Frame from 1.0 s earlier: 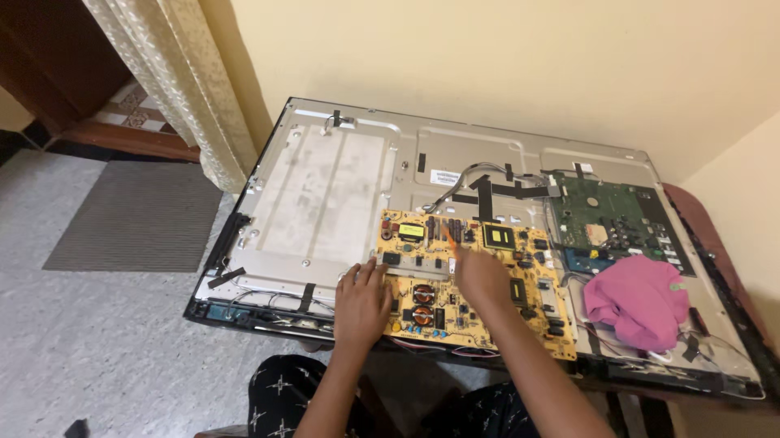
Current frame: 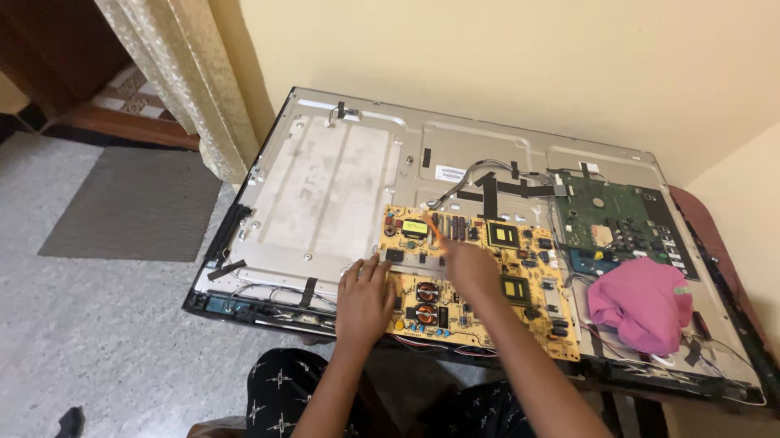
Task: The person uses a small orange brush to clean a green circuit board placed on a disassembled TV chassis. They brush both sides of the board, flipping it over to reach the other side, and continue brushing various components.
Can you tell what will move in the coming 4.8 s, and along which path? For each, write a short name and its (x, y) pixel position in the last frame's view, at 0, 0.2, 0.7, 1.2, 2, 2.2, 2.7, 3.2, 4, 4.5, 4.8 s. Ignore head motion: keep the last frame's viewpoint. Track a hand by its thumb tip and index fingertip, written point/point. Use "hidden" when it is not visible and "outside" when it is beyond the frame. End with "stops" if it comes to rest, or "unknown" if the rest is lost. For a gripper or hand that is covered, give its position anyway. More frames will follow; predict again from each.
small orange brush: (436, 232) (454, 227) (434, 212) (419, 235) (444, 238) (419, 238) (436, 245) (439, 249) (412, 249) (408, 250) (462, 257)
right hand: (452, 254)/(446, 245) (472, 233)/(456, 227) (456, 222)/(441, 214) (443, 249)/(437, 246) (461, 254)/(455, 242) (447, 258)/(433, 244) (470, 248)/(448, 245) (460, 258)/(443, 251) (437, 260)/(426, 252) (438, 257)/(414, 249) (487, 260)/(469, 257)

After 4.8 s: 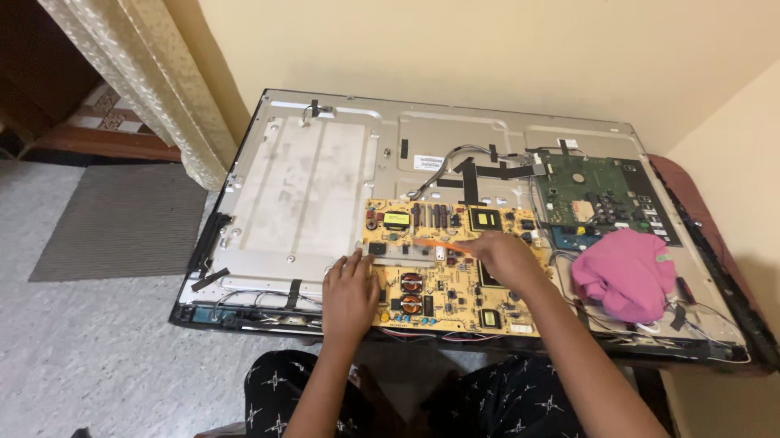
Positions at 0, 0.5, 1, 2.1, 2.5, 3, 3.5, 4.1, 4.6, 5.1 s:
small orange brush: (444, 245) (418, 251) (413, 259) (568, 258) hidden hidden hidden hidden (580, 267) (580, 267)
yellow and green circuit board: (459, 269) (459, 269) (459, 269) (459, 269) (464, 272) (495, 204) (483, 254) (463, 264) (461, 268) (444, 255)
left hand: (373, 276)/(367, 256) (373, 274)/(367, 255) (372, 274)/(367, 254) (366, 272)/(350, 257) (368, 272)/(349, 260) (326, 236)/(333, 218) (344, 254)/(349, 215) (369, 259)/(356, 238) (382, 278)/(364, 244) (406, 273)/(397, 246)
right hand: (469, 245)/(451, 243) (444, 255)/(439, 260) (452, 268)/(432, 261) (538, 266)/(551, 256) (548, 272)/(545, 254) (644, 242)/(636, 213) (639, 233)/(616, 199) (572, 233)/(551, 214) (524, 253)/(533, 222) (515, 277)/(521, 244)

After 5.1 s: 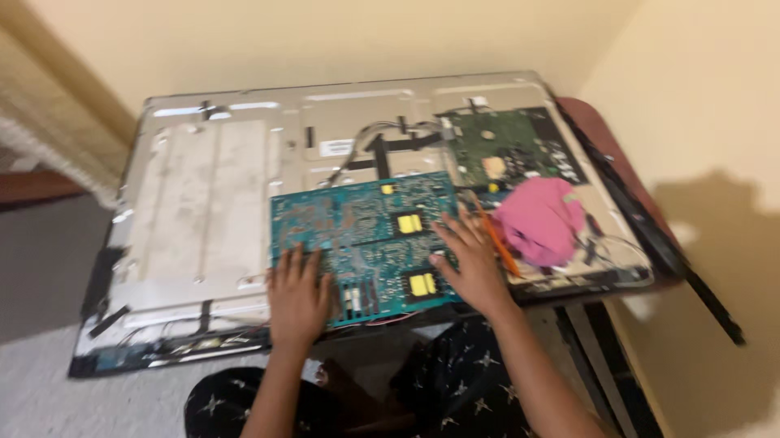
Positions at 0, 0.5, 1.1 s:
pale-bristled paintbrush: hidden (612, 225) (589, 202)
right hand: (434, 257)/(436, 223) (614, 239)/(630, 222) (598, 220)/(596, 207)

